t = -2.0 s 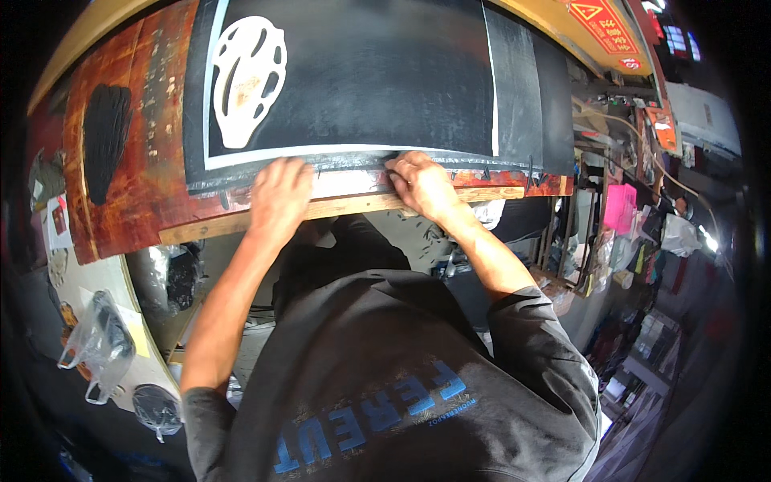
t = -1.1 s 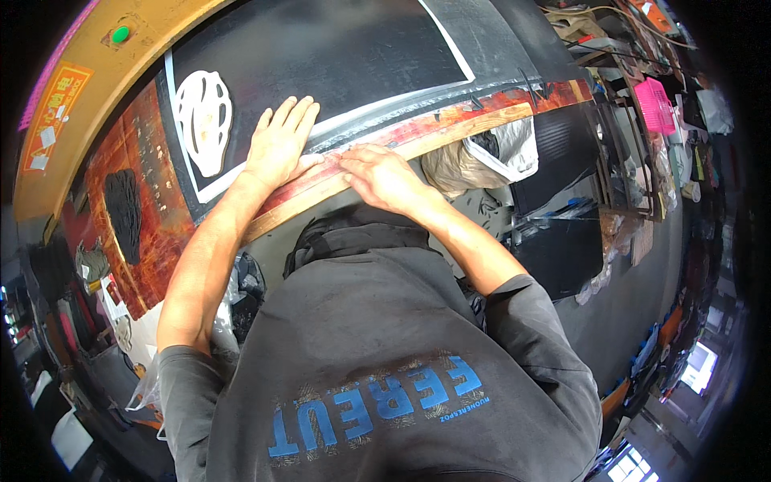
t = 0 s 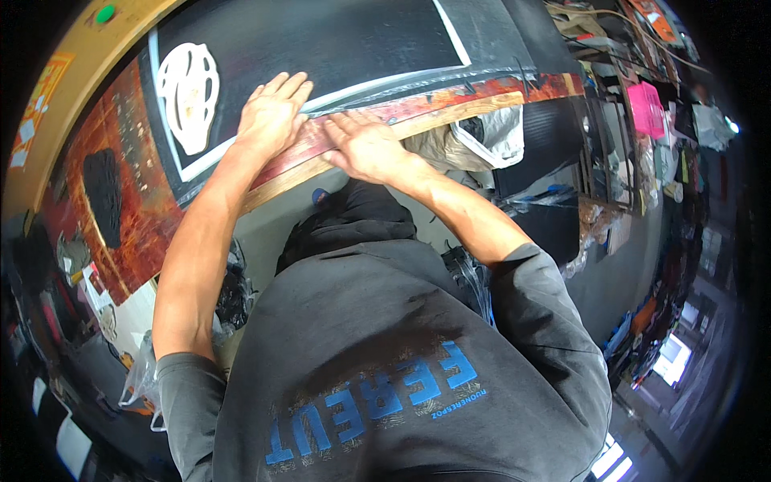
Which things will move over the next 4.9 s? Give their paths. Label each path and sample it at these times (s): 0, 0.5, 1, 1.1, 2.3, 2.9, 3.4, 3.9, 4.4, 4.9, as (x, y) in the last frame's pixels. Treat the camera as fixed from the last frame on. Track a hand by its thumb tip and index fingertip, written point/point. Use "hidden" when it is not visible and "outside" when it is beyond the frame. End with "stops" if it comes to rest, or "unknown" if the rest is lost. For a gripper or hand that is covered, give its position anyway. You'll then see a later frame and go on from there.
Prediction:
large black layered sheet: (307, 42) (312, 48) (315, 52) (315, 52) (315, 41) (311, 25) (329, 24) (341, 15) stops
left hand: (299, 114)/(306, 82) (299, 113)/(308, 82) (303, 109)/(312, 83) (304, 108)/(312, 82) (340, 121)/(337, 71) (356, 89)/(361, 59) (357, 95)/(362, 60) (353, 92)/(359, 64) (347, 99)/(352, 69) (340, 98)/(348, 69)
right hand: (330, 152)/(334, 123) (319, 148)/(329, 120) (312, 152)/(326, 116) (311, 151)/(326, 116) (414, 107)/(400, 96) (391, 119)/(403, 99) (435, 120)/(432, 102) (436, 121)/(429, 109) (509, 91)/(508, 76) (538, 86)/(539, 73)

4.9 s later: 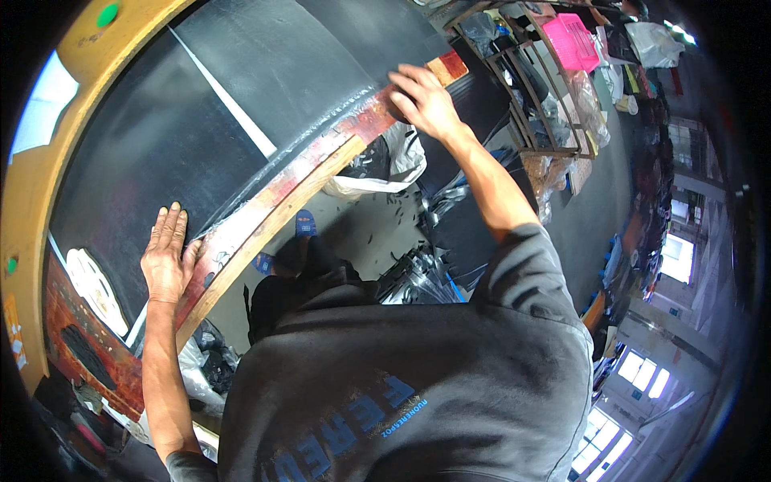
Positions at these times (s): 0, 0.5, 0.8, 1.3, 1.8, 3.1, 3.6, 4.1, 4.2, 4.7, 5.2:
large black layered sheet: (157, 157) (157, 153) (157, 152) (170, 135) (158, 146) (157, 160) (150, 161) (150, 160) (151, 159) (165, 158) (151, 190)
left hand: (192, 241)/(183, 212) (190, 238)/(180, 208) (221, 225)/(206, 186) (289, 135)/(279, 108) (254, 126)/(255, 114) (269, 128)/(269, 118) (272, 128)/(270, 118) (268, 127)/(267, 118) (268, 127)/(267, 118) (285, 149)/(271, 142) (159, 334)/(159, 333)
right hand: (396, 102)/(394, 83) (369, 121)/(361, 110) (341, 117)/(331, 101) (361, 73)/(365, 62) (308, 134)/(305, 124) (332, 128)/(343, 114) (358, 104)/(361, 96) (384, 113)/(386, 105) (377, 125)/(381, 115) (329, 131)/(324, 124) (186, 143)/(192, 133)

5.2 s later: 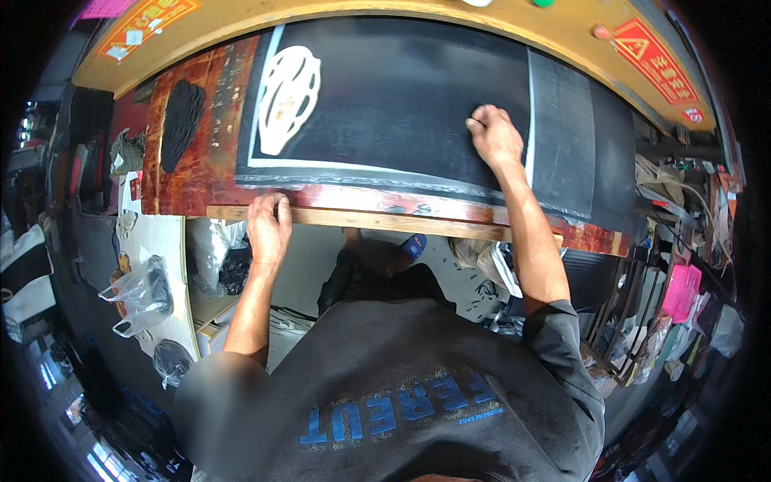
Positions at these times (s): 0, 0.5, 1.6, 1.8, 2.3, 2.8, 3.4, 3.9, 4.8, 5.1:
large black layered sheet: (416, 102) (416, 102) (416, 102) (416, 102) (430, 117) (425, 112) (430, 115) stops
left hand: (290, 198)/(288, 197) (265, 201)/(254, 203) (398, 248)/(395, 241) (389, 215)/(399, 211) (383, 202)/(378, 199) (433, 227)/(434, 219) (415, 205)/(406, 204) (399, 200)/(382, 201) (397, 205)/(386, 207) (395, 202)/(389, 203)
right hand: (472, 121)/(480, 120) (448, 216)/(446, 211) (417, 240)/(403, 241) (445, 214)/(442, 224) (433, 209)/(427, 204) (465, 238)/(441, 218) (436, 214)/(430, 212) (439, 205)/(436, 200) (469, 264)/(459, 265) (469, 269)/(462, 271)

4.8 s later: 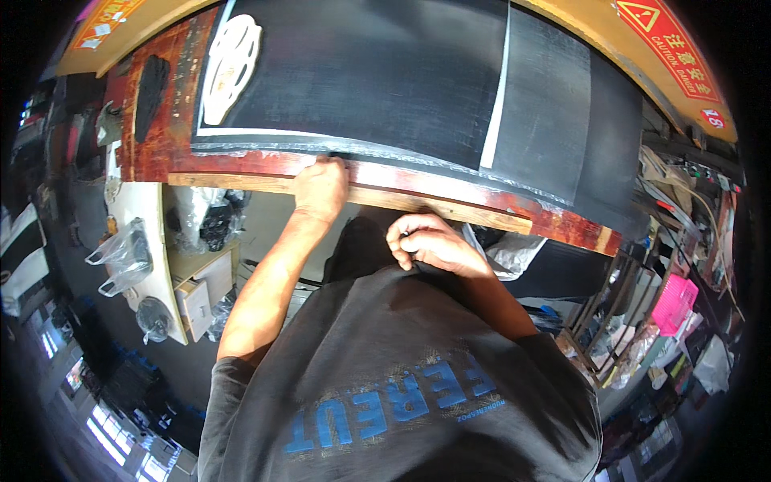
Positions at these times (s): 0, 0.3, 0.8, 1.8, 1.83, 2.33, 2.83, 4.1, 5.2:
left hand: (344, 171)/(334, 172) (342, 168)/(338, 169) (490, 273)/(498, 263) (369, 205)/(370, 198) (368, 205)/(370, 198) (304, 170)/(302, 166) (336, 174)/(325, 168) (367, 177)/(373, 172) (198, 122)/(214, 124)
right hand: (404, 241)/(393, 241) (405, 247)/(398, 248) (509, 250)/(490, 251) (521, 203)/(524, 204) (521, 203)/(525, 204) (554, 253)/(553, 244) (490, 238)/(487, 228) (476, 233)/(473, 230) (260, 144)/(263, 139)

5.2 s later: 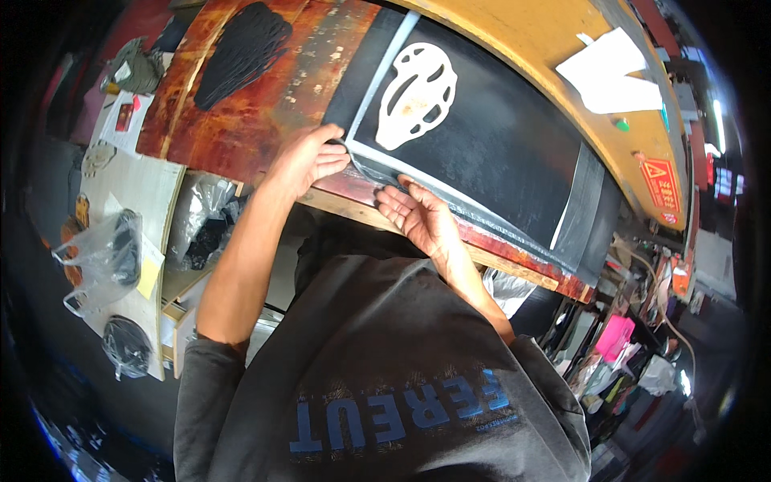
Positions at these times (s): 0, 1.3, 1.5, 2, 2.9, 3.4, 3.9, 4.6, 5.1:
left hand: (336, 126)/(340, 137) (355, 156)/(342, 138) (353, 150)/(337, 139) (351, 156)/(333, 142) (327, 175)/(311, 163) (419, 249)/(437, 222) (412, 245)/(441, 219) (452, 244)/(466, 235) (506, 234)/(530, 217)
right hand: (413, 188)/(400, 181) (360, 180)/(365, 181) (327, 175)/(332, 174) (307, 179)/(293, 169) (481, 326)/(481, 323) (456, 238)/(480, 227) (484, 240)/(504, 234) (522, 267)/(528, 261) (514, 265)/(522, 257)

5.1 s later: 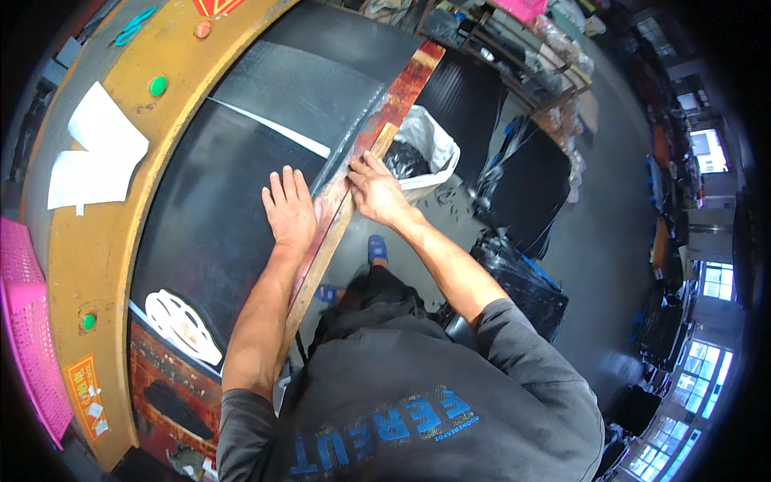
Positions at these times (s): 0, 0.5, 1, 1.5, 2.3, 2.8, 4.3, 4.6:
left hand: (317, 200)/(296, 171) (301, 202)/(290, 178) (328, 205)/(315, 176) (380, 174)/(353, 138) (327, 77)/(293, 72) (320, 119)/(297, 103) (319, 101)/(288, 91) (268, 87)/(240, 82)
right hand: (356, 189)/(350, 174) (324, 196)/(326, 189) (406, 157)/(403, 148) (425, 215)/(422, 214) (465, 256)/(462, 256) (415, 123)/(413, 119) (402, 74)/(402, 62) (374, 114)/(369, 94)

